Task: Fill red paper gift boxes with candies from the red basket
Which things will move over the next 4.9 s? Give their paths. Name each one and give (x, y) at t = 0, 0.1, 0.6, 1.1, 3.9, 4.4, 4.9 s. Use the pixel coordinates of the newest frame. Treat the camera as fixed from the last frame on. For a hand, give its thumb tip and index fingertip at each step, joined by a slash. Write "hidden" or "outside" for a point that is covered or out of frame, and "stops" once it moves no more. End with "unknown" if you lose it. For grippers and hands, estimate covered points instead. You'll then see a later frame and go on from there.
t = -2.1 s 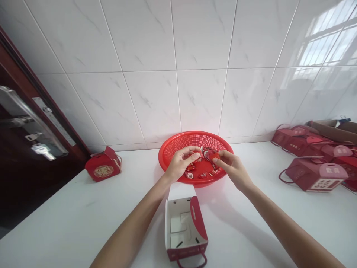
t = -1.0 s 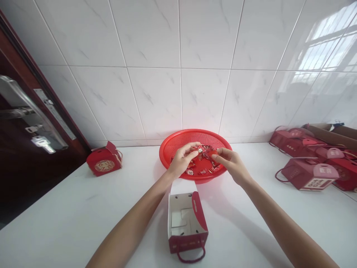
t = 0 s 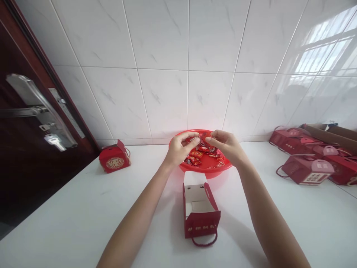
red paper gift box with cord handles: (201, 209) (201, 209) (201, 209) (201, 209) hidden (202, 212) (208, 214)
bright red wrapped candy: (205, 138) (204, 137) (212, 135) (216, 136) (198, 194) (203, 189) (216, 191)
red candy with white print: hidden hidden hidden hidden hidden (182, 181) (201, 204)
right hand: (204, 136)/(213, 144) (202, 138)/(210, 144) (212, 135)/(214, 141) (214, 135)/(216, 140) (203, 194)/(206, 197) (206, 193)/(211, 192) (217, 196)/(215, 204)

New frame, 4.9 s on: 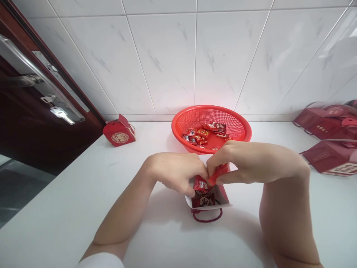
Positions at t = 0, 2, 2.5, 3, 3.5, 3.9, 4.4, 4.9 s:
red paper gift box with cord handles: (208, 195) (203, 186) (204, 184) (204, 182) (204, 190) (204, 191) (205, 189) (203, 196)
bright red wrapped candy: (218, 174) (207, 183) stops
left hand: (194, 195)/(203, 195) (190, 181)/(197, 173) unknown
right hand: (218, 180)/(215, 189) (207, 170)/(204, 174) (215, 155)/(213, 155) (219, 183)/(216, 184) (220, 184)/(217, 184) (220, 185)/(217, 185) (220, 185)/(216, 185) (228, 171)/(217, 161)

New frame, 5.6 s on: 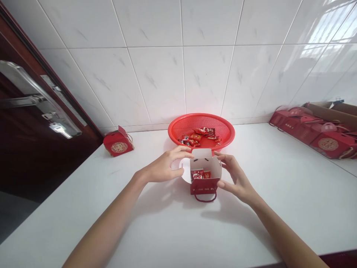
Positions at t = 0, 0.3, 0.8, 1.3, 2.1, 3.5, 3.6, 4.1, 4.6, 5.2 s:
left hand: (181, 169)/(196, 159) (179, 173)/(199, 163) (193, 172)/(200, 171) (200, 173)/(204, 174) (201, 173)/(207, 170) (194, 168)/(190, 151) (192, 167)/(188, 154) (198, 178)/(197, 165) stops
right hand: (216, 179)/(216, 159) (214, 176)/(217, 158) (214, 174)/(216, 156) (214, 174)/(212, 156) (214, 175)/(213, 155) (209, 175)/(207, 164) (209, 175)/(207, 164) (211, 179)/(207, 163) (212, 178)/(206, 165) (212, 176)/(206, 163)

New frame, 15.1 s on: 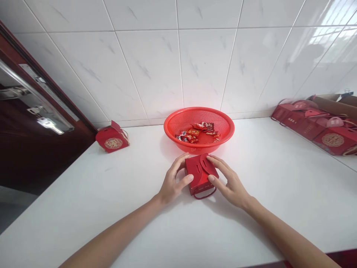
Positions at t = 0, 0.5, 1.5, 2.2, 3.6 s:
red paper gift box with cord handles: (200, 174) (192, 172) (198, 170) (203, 181) (200, 185)
left hand: (192, 173)/(189, 157) (182, 167)/(178, 158) (171, 162)/(171, 156) (183, 165)/(188, 167) (208, 178)/(195, 176)
right hand: (209, 175)/(206, 157) (206, 177)/(207, 162) (246, 161)/(229, 148) (225, 165)/(221, 151) (206, 176)/(198, 173)

